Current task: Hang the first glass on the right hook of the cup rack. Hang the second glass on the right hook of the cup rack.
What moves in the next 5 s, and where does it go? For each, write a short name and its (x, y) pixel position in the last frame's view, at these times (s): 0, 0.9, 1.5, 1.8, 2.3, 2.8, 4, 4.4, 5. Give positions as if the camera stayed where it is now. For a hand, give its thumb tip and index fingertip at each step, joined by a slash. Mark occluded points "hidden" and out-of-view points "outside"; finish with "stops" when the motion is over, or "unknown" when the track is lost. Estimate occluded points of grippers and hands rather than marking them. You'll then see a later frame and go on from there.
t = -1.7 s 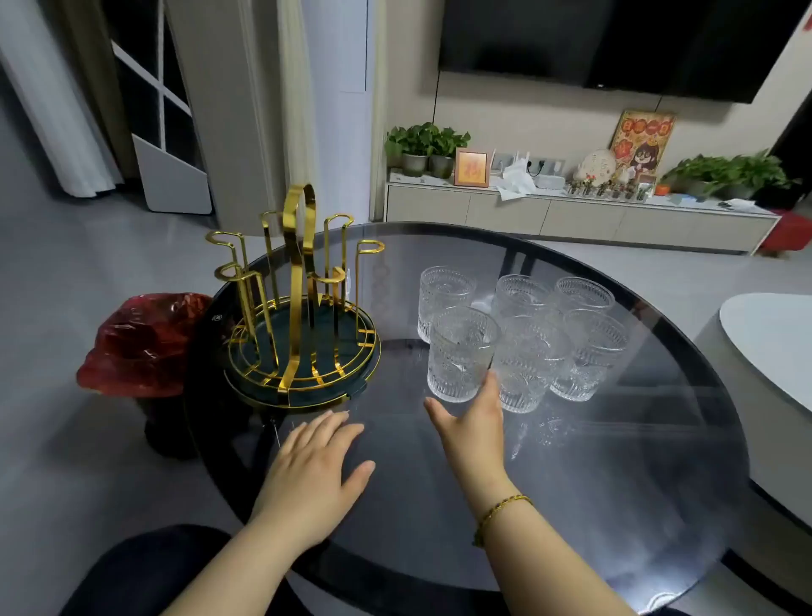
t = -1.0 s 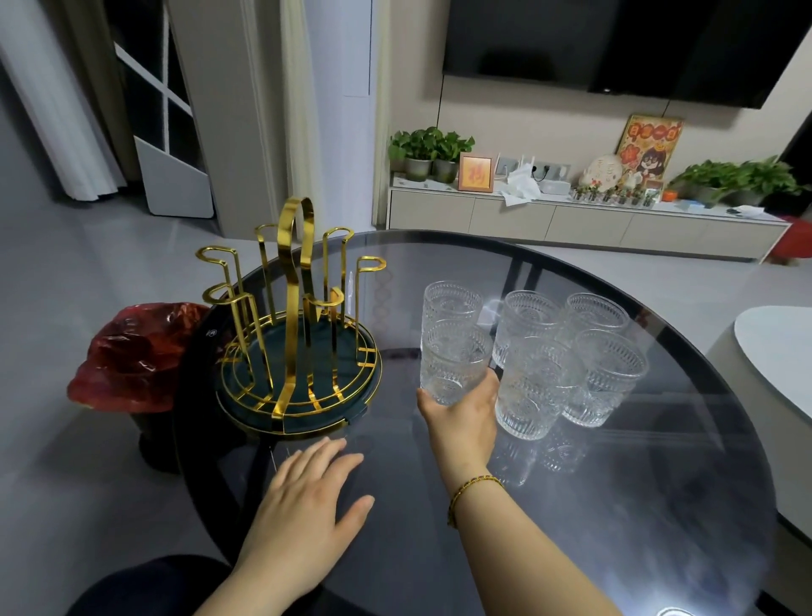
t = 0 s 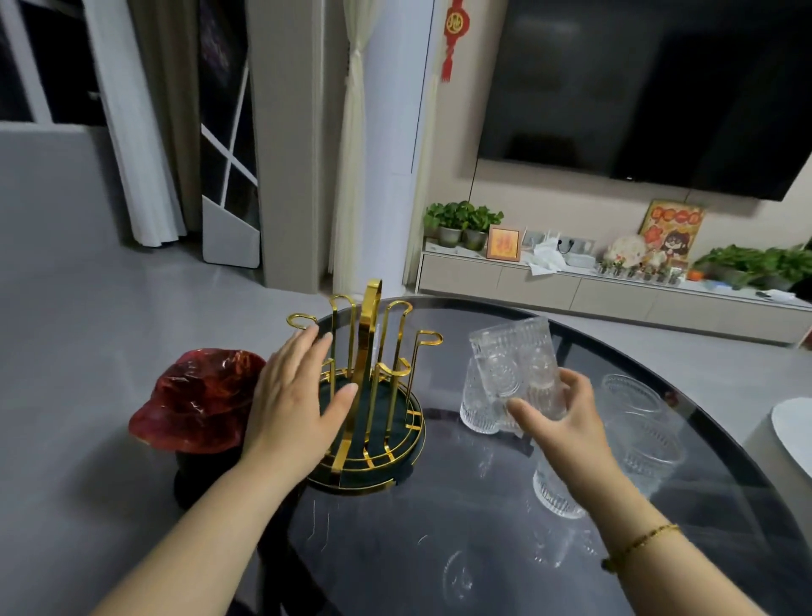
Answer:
ribbed clear glass: (518, 370) (428, 281) (400, 317) (397, 332) (395, 332) (401, 326) stops
ribbed clear glass: (565, 480) (565, 480) (565, 480) (565, 480) (565, 480) (565, 480) (575, 458) (566, 453) (506, 345)
left hand: (349, 372)/(323, 320) (348, 398)/(343, 359) (349, 399)/(346, 360) (348, 386)/(347, 358) (349, 391)/(346, 357) (348, 386)/(342, 342) (429, 518)/(430, 478) (412, 512)/(417, 474) (350, 376)/(325, 332)
right hand: (504, 400)/(544, 370) (420, 271)/(431, 230) (384, 313)/(396, 273) (383, 330)/(392, 290) (383, 329)/(392, 286) (438, 321)/(442, 280) (530, 473)/(594, 472) (531, 471)/(588, 458) (499, 358)/(536, 328)

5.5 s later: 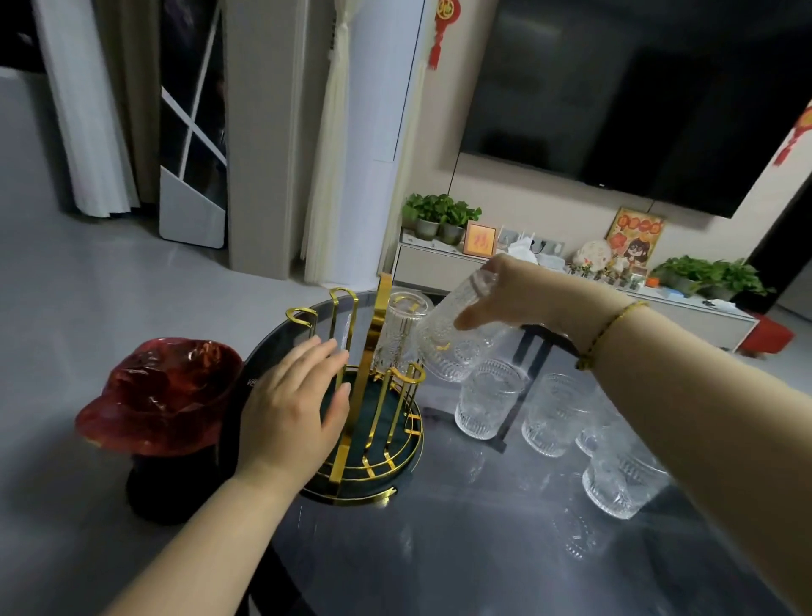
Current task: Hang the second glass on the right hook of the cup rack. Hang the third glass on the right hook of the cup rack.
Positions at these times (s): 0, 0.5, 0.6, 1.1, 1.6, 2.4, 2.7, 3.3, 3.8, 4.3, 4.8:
ribbed clear glass: (461, 330) (426, 370) (425, 371) (430, 372) stops
ribbed clear glass: (625, 472) (625, 472) (625, 472) (625, 472) (625, 472) (630, 466) (622, 461) (632, 450) (530, 393) (428, 362) (393, 390)
left hand: (345, 380)/(340, 359) (340, 381)/(340, 356) (339, 380)/(340, 357) (340, 390)/(339, 358) (377, 416)/(365, 377) (464, 532)/(457, 487) (462, 530)/(456, 488) (457, 529)/(451, 486) (339, 486)/(312, 427) stops
right hand: (448, 323)/(467, 273) (412, 366)/(421, 309) (411, 366)/(421, 310) (409, 369)/(427, 307) (475, 377)/(502, 313) (596, 487)/(677, 480) (592, 476)/(657, 477) (613, 493)/(662, 447) (542, 446)/(574, 375) (433, 374)/(431, 293) (391, 393)/(375, 325)

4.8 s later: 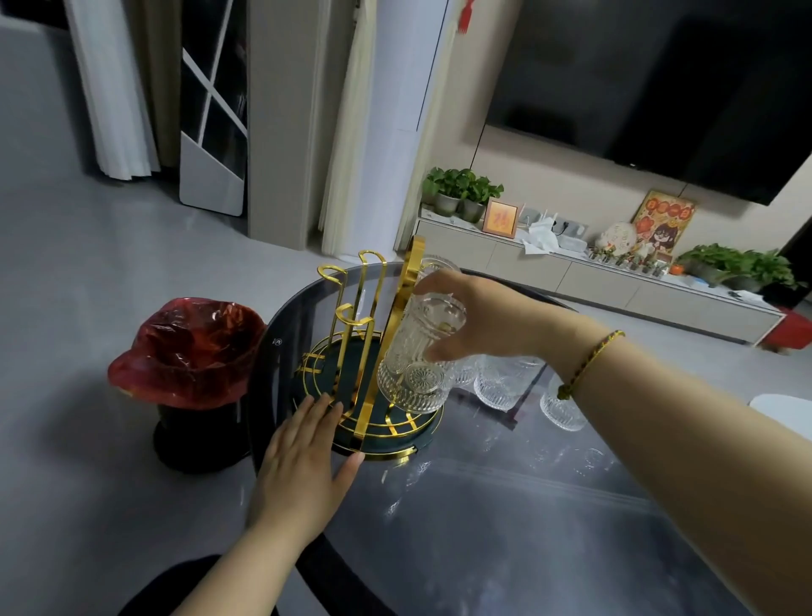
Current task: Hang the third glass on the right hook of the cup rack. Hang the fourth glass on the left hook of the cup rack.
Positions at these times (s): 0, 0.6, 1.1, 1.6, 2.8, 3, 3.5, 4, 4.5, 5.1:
ribbed clear glass: (421, 352) (424, 369) stops
ribbed clear glass: (646, 392) (646, 392) (646, 392) (646, 392) (636, 395) (660, 389) (677, 320) (502, 192) (376, 205) (364, 275)
left hand: (367, 440)/(333, 388) (363, 444)/(336, 389) (361, 441)/(336, 389) (422, 479)/(396, 469) (524, 523)/(493, 452) (519, 510)/(492, 455) (478, 502)/(476, 461) (366, 449)/(329, 387) (361, 462)/(340, 439) (360, 448)/(339, 431)
right hand: (421, 353)/(407, 286) (417, 361)/(400, 305) (422, 359)/(408, 297) (519, 376)/(519, 325) (603, 408)/(651, 408) (626, 399)/(670, 401) (664, 348)/(710, 316) (507, 206)/(550, 157) (369, 199)/(385, 163) (360, 284)/(350, 234)

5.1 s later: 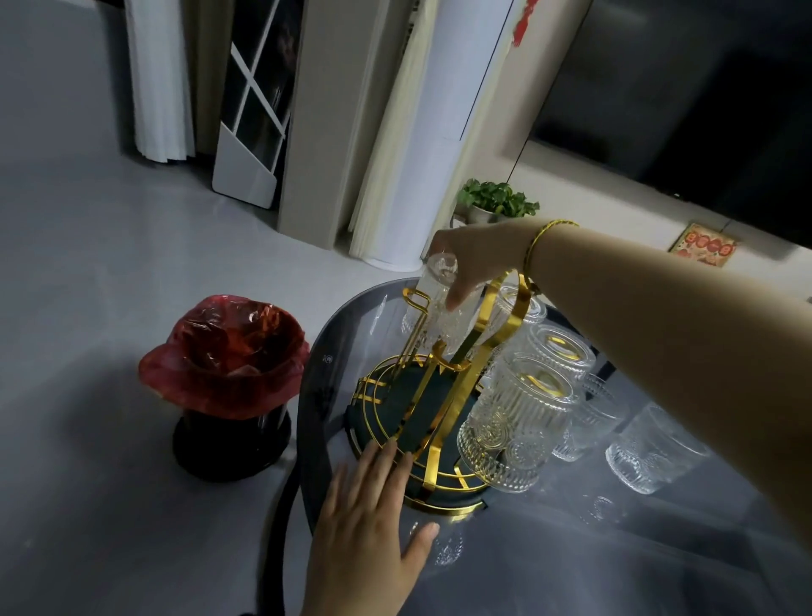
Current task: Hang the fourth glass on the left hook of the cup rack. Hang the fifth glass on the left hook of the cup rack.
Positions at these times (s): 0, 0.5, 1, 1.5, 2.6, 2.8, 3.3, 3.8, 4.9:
ribbed clear glass: (656, 450) (656, 450) (656, 450) (656, 450) (653, 442) (656, 442) (784, 392) (578, 237) (405, 315)
left hand: (441, 511)/(403, 477) (436, 559)/(404, 474) (435, 553)/(405, 473) (477, 544)/(420, 463) (561, 592)/(541, 518) (563, 593)/(543, 519) (552, 583)/(539, 531) (432, 508)/(400, 436) (438, 572)/(401, 481)
right hand: (441, 313)/(427, 254) (440, 317)/(424, 258) (428, 298)/(425, 243) (640, 300)/(629, 262) (623, 455)/(677, 447) (630, 462)/(674, 452) (760, 448)/(801, 374) (596, 300)/(619, 202) (411, 328)/(404, 254)

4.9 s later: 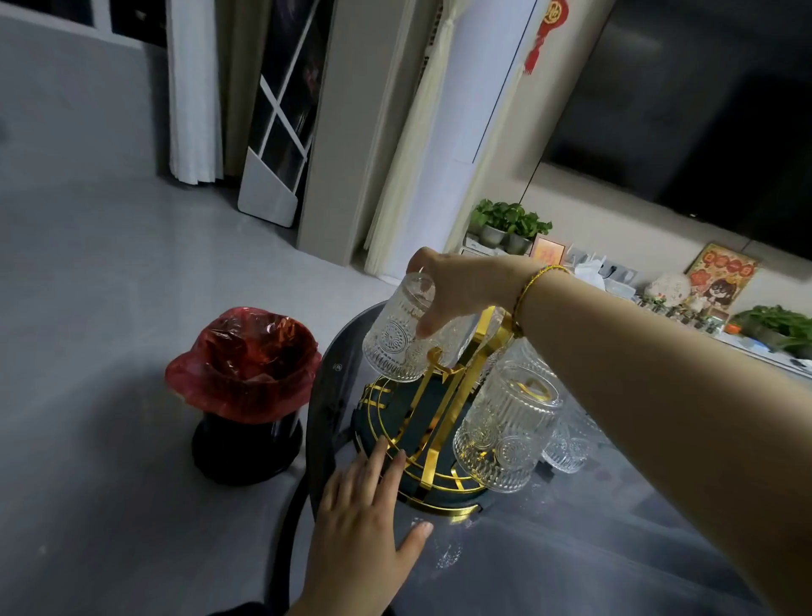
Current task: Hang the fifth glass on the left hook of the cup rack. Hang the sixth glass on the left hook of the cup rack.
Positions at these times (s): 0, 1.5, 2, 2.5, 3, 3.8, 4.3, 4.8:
ribbed clear glass: (407, 326) (391, 337) stops
ribbed clear glass: (572, 438) (572, 438) (582, 429) (588, 431) (719, 377) (466, 336) (436, 379) (425, 397)
left hand: (432, 568)/(400, 481) outside/(489, 575) (527, 585)/(521, 522) (525, 585)/(517, 521) (498, 583)/(494, 520) (433, 532)/(418, 455) (409, 561)/(406, 486) (406, 562)/(404, 486)
right hand: (411, 337)/(407, 271) (627, 358)/(647, 321) (552, 447)/(613, 427) (559, 446)/(602, 430) (686, 430)/(737, 349) (466, 340)/(453, 259) (429, 382)/(408, 307) (424, 405)/(414, 325)

